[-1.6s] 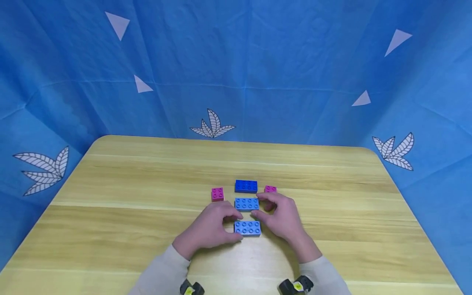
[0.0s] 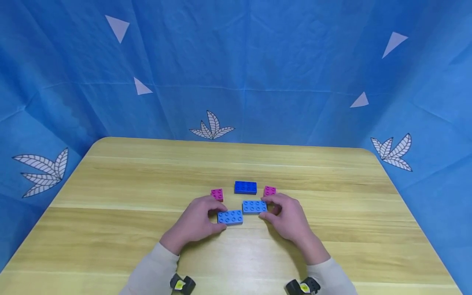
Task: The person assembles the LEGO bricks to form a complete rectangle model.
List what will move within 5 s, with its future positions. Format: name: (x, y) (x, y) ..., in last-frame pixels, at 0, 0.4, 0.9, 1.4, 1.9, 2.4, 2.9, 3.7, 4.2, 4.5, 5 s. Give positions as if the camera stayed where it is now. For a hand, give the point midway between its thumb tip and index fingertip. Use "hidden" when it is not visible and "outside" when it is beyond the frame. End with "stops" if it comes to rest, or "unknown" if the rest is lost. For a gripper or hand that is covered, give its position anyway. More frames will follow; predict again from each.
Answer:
right hand: (262, 207) (263, 209) (263, 211) (262, 211) (263, 208) (263, 196) (256, 187) stops

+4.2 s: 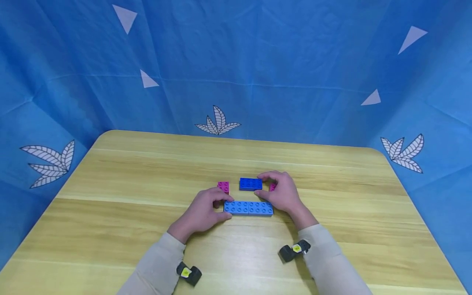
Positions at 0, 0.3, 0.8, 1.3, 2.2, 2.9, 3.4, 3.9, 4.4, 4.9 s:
dark blue 2x4 brick: (251, 184) (251, 184) (253, 182) (254, 180) (255, 189) (253, 198) (251, 203) stops
left hand: (235, 207) (235, 208) (235, 208) (235, 208) (235, 207) (236, 207) (235, 207) (236, 207) (236, 207) (244, 204)
right hand: (258, 184) (258, 184) (259, 183) (261, 182) (262, 191) (259, 200) (258, 205) stops

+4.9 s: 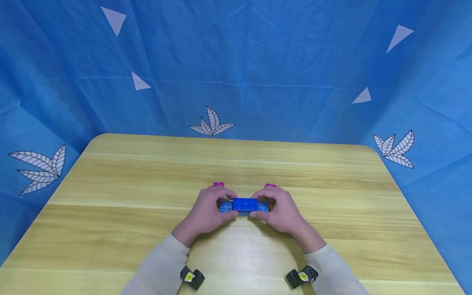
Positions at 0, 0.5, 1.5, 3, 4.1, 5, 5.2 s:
pink 2x2 brick: (271, 185) (271, 185) (271, 185) (271, 185) (271, 190) (267, 197) (267, 199)
left hand: (240, 205) (239, 206) (239, 205) (231, 208) stops
right hand: (252, 207) (251, 207) (250, 206) (252, 205) (270, 190) (267, 198) (266, 201)

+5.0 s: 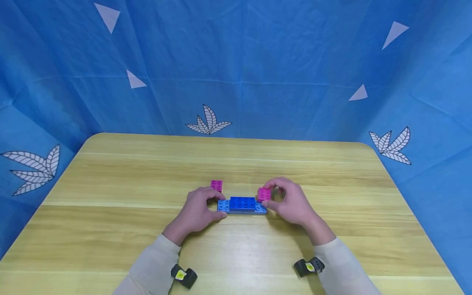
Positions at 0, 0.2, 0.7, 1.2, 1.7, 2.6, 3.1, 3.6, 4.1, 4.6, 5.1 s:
pink 2x2 brick: (264, 194) (264, 197) (262, 203) stops
pink 2x2 brick: (217, 186) (217, 186) (217, 186) (217, 186) (217, 186) (217, 186) (217, 186) (217, 186) (216, 186) (218, 190) (222, 198)
left hand: (228, 207) (228, 207) (228, 206) (228, 207) (228, 207) (228, 207) (228, 202) (217, 183) (220, 185) (222, 191) (225, 200)
right hand: (265, 196) (264, 199) (262, 204) stops

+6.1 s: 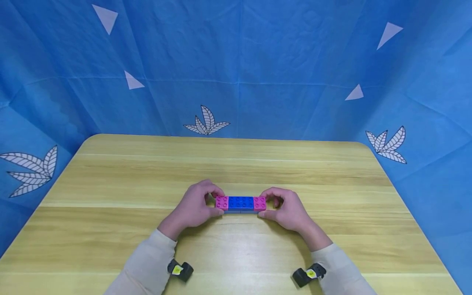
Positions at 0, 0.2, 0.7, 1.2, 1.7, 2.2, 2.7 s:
dark blue 2x4 brick: (241, 202) (241, 202) (241, 202) (241, 202) (242, 201) (240, 200) (240, 193)
pink 2x2 brick: (260, 203) (260, 203) (260, 203) (260, 203) (261, 202) (259, 201) (258, 193)
left hand: (226, 204) (226, 204) (226, 204) (227, 204) (228, 203) (222, 202) (221, 194)
right hand: (260, 206) (260, 207) (260, 207) (260, 206) (261, 206) (261, 203) (261, 195)

